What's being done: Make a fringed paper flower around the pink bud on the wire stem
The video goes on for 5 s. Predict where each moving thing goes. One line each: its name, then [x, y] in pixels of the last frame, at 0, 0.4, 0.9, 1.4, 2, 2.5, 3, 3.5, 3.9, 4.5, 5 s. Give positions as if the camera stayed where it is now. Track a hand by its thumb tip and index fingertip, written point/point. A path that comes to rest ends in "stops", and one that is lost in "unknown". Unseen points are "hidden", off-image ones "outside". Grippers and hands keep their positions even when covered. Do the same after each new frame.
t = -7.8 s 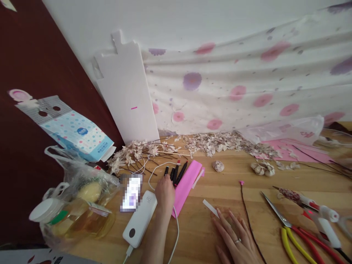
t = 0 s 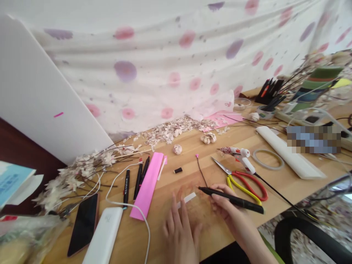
black marker pen: [232, 199] [211, 203] [210, 214] [210, 210] [211, 207] [212, 203] [204, 207] [213, 200] [208, 205] [207, 200] [208, 201]
narrow white paper strip: [186, 199] [182, 204] [181, 208] stops
left hand: [187, 220]/[181, 201] [186, 239]/[182, 212] [192, 236]/[184, 215] [195, 237]/[186, 215] [191, 237]/[186, 215] [190, 234]/[183, 216] [190, 234]/[183, 216] [191, 235]/[184, 217] [189, 233]/[183, 215] [192, 236]/[184, 217] [193, 236]/[184, 216]
right hand: [211, 193]/[211, 190] [190, 199]/[193, 201] [191, 207]/[190, 206] [190, 204]/[190, 205] [190, 202]/[192, 204] [190, 201]/[192, 203] [186, 202]/[189, 204] [191, 199]/[193, 201] [186, 203]/[188, 204] [187, 200]/[190, 204] [189, 198]/[192, 201]

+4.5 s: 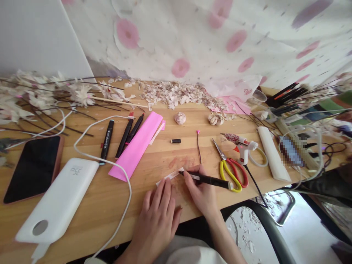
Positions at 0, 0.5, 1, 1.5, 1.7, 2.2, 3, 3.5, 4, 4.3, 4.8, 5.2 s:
black marker pen: [206, 179] [206, 179] [202, 179] [200, 183] [205, 181] [208, 179] [207, 182] [211, 183] [210, 186] [212, 186] [208, 184] [201, 193]
right hand: [183, 173]/[184, 177] [185, 172]/[187, 175] [180, 172]/[181, 175] [180, 174]/[182, 177] [183, 172]/[184, 175] [188, 170]/[190, 173] [187, 172]/[189, 175] [190, 172]/[191, 175] [188, 174]/[190, 177] [190, 174]/[191, 177] [188, 174]/[190, 176] [179, 183]/[180, 184]

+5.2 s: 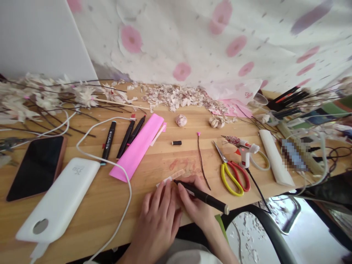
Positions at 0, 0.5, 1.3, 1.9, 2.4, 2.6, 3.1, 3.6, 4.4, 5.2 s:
black marker pen: [201, 195] [203, 192] [203, 191] [214, 190] [216, 192] [216, 191] [215, 190] [193, 213] stops
narrow white paper strip: [170, 179] [170, 179] [170, 179] [158, 171] [169, 190] [169, 190] [165, 188] [163, 191] stops
left hand: [181, 208]/[175, 187] [180, 208]/[174, 187] [180, 208]/[174, 187] [173, 202]/[167, 186] [155, 187]/[176, 184] [163, 184]/[176, 182] [160, 209]/[160, 189] [164, 220]/[156, 194] [165, 215]/[156, 191] [162, 213]/[155, 191]
right hand: [179, 185]/[180, 186] [182, 181]/[183, 183] [181, 181]/[182, 182] [194, 176]/[193, 179] [197, 179]/[195, 182] [197, 180]/[194, 183] [194, 179]/[193, 182] [171, 199]/[170, 200] stops

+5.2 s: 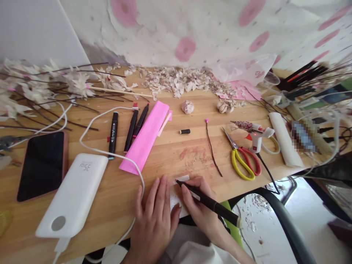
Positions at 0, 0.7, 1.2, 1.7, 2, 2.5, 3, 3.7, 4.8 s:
black marker pen: [207, 201] [212, 200] [213, 199] [213, 198] [213, 198] [207, 203] [204, 203] [207, 198] [222, 198]
right hand: [183, 187]/[183, 188] [187, 184]/[187, 185] [189, 184]/[190, 185] [192, 183]/[192, 185] [193, 183]/[194, 184] [184, 188]/[184, 190] [183, 188]/[184, 190] [186, 185]/[187, 187] [195, 181]/[197, 183]

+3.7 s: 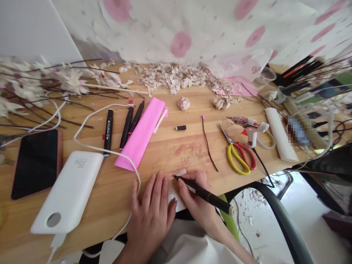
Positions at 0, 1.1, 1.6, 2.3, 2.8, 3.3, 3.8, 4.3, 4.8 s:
black marker pen: [202, 193] [217, 193] [215, 188] [211, 185] [202, 197] [207, 197] [208, 193] [209, 193] [207, 196]
right hand: [182, 180]/[184, 182] [191, 176]/[193, 178] [192, 173]/[194, 175] [189, 173]/[191, 176] [178, 185]/[178, 186] [182, 183]/[183, 183] [182, 182]/[182, 184] [184, 180]/[185, 181] [184, 183]/[185, 184]

